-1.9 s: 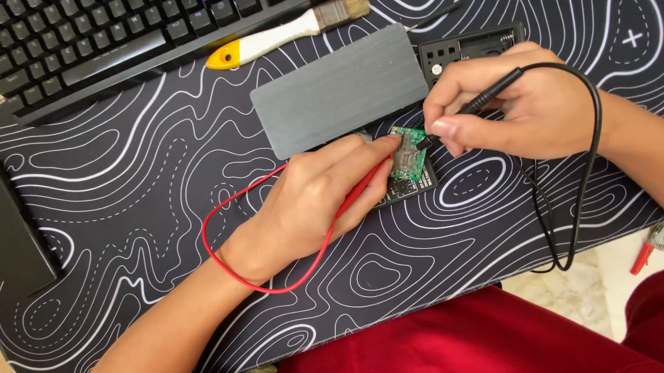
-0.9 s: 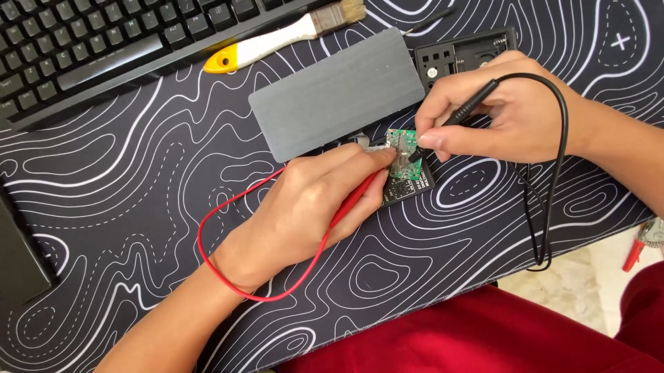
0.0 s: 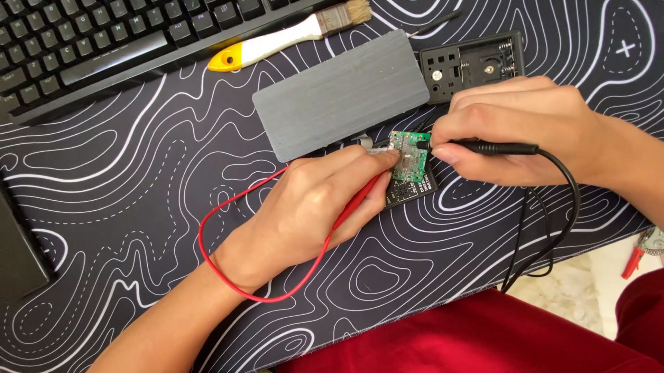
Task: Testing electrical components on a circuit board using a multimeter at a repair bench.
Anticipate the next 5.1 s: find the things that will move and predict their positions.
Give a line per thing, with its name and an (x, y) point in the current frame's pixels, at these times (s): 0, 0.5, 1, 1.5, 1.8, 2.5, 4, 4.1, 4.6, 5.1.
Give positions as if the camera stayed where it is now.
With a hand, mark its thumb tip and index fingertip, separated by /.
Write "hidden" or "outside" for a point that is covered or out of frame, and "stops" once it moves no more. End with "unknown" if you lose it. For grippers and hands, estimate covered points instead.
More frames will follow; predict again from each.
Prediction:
black multimeter probe with lead: (488, 148) (453, 175) (433, 198) (450, 198) (472, 151) (468, 132) (466, 127) (463, 124) (468, 119) (469, 117)
right hand: (435, 151)/(437, 145) (421, 161)/(434, 163) (411, 206)/(420, 185) (417, 201)/(422, 188) (434, 165)/(432, 161) (434, 151)/(422, 146) (430, 151)/(418, 141) (429, 142)/(422, 135) (432, 135)/(426, 133) (440, 127)/(428, 128)

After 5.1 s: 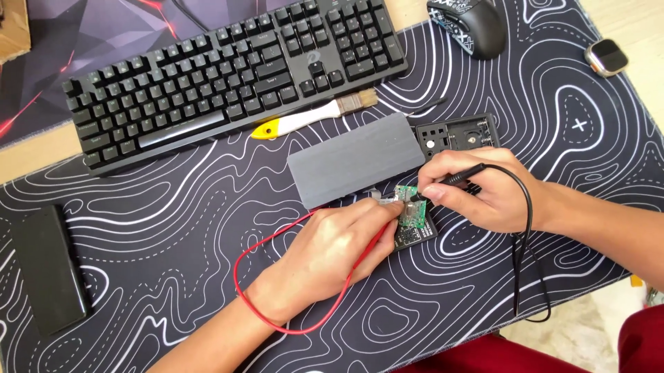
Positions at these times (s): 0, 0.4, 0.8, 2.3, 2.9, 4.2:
black multimeter probe with lead: (452, 179) (458, 185) (456, 185) (456, 204) stops
red multimeter probe with lead: (370, 246) (372, 245) (373, 244) (374, 244) (376, 241) (382, 234)
right hand: (430, 187)/(422, 188) (431, 193)/(423, 194) (432, 193)/(425, 190) (431, 216)/(424, 204) (429, 216)/(424, 209) (426, 209)/(428, 200)

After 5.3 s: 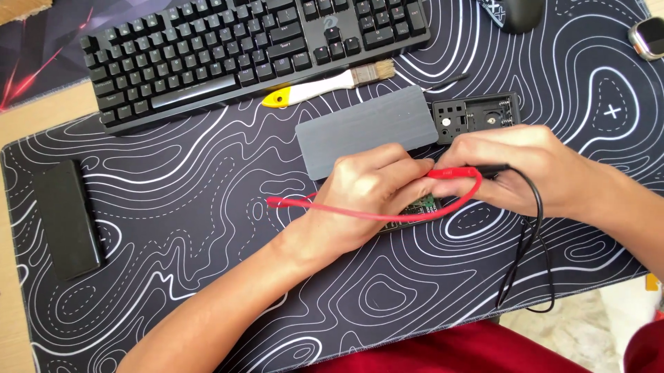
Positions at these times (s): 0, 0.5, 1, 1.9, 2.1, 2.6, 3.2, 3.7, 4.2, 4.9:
black multimeter probe with lead: (477, 171) (471, 174) (493, 168) (494, 163) (489, 166) (480, 166) (474, 171) (477, 174) (485, 164) (480, 163)
red multimeter probe with lead: (444, 173) (449, 167) (466, 161) (468, 158) (462, 161) (458, 157) (424, 146) (390, 160) (396, 167) (390, 161)
small green circuit board with ribbon cable: (418, 199) (418, 199) (418, 199) (418, 199) (418, 199) (418, 199) (418, 199) (422, 178) stops
right hand: (445, 197)/(438, 176) (434, 188)/(431, 163) (447, 175)/(451, 162) (453, 172)/(451, 162) (451, 176)/(448, 159) (442, 179)/(444, 154) (442, 184)/(439, 170) (438, 184)/(444, 172) (445, 173)/(445, 162) (442, 166)/(446, 164)

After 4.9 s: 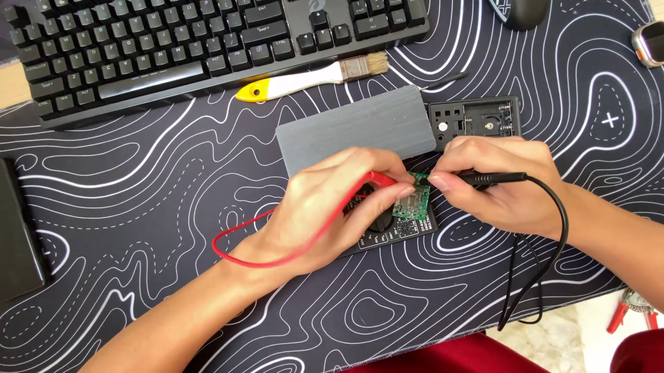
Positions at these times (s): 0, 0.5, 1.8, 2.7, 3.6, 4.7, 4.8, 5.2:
red multimeter probe with lead: (382, 180) (381, 225) (372, 234) (366, 228) (368, 234) (405, 254) (400, 252) (398, 242)
left hand: (406, 193)/(403, 183) (402, 236)/(405, 215) (393, 238)/(398, 214) (389, 230)/(395, 209) (390, 231)/(395, 207) (416, 253)/(419, 227) (416, 244)/(415, 224) (409, 231)/(407, 214)

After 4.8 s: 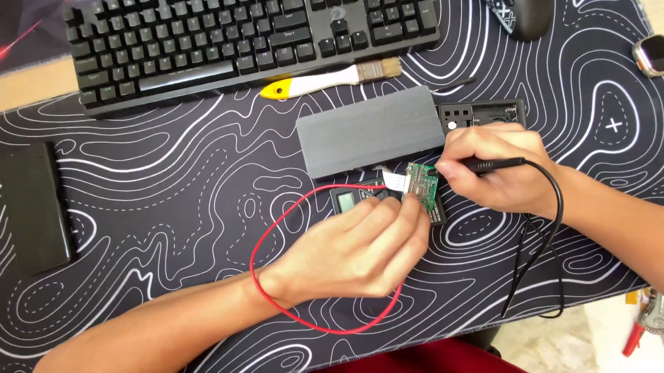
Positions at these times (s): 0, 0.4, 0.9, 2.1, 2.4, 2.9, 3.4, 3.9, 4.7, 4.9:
black multimeter probe with lead: (480, 166) (481, 170) (480, 172) (482, 170) (482, 161) (492, 156) (477, 172) (479, 165) stops
red multimeter probe with lead: (405, 236) (403, 226) (408, 234) (385, 223) (379, 223) (378, 216) (366, 198) (372, 204) (373, 189) (373, 187)
small green circuit board with ribbon cable: (420, 186) (419, 181) (419, 183) (413, 183) (410, 184) (414, 185) (405, 198) stops
left hand: (420, 228)/(419, 211) (413, 215)/(412, 201) (411, 220)/(415, 200) (397, 202)/(401, 184) (391, 202)/(396, 183) (384, 200)/(402, 182) (374, 192)/(387, 178) (379, 203)/(389, 189) (370, 193)/(393, 187) (371, 193)/(390, 189)
right hand: (439, 166)/(447, 168) (439, 168)/(447, 171) (440, 172)/(448, 172) (440, 170)/(446, 168) (442, 161)/(444, 167) (452, 153)/(453, 166) (437, 177)/(448, 185) (443, 167)/(442, 175) (441, 169)/(450, 180) (440, 165)/(447, 177)

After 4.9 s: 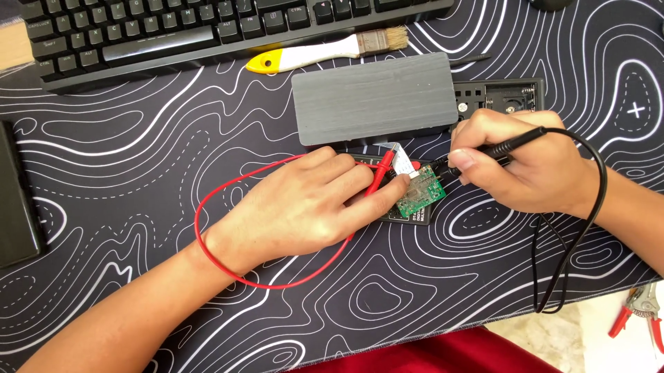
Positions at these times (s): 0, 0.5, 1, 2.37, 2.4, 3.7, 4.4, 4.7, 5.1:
red multimeter probe with lead: (379, 176) (380, 175) (368, 219) (369, 210) (367, 212) stops
left hand: (377, 182)/(398, 179) (375, 181)/(396, 178) (398, 218)/(415, 186) (396, 201)/(407, 179) (396, 200)/(406, 179) (396, 199)/(405, 182) stops
right hand: (455, 152)/(460, 165) (449, 159)/(455, 165) (444, 155)/(450, 161) (453, 156)/(455, 161) (453, 157)/(455, 161) (448, 168)/(450, 165) (451, 159)/(454, 157) stops

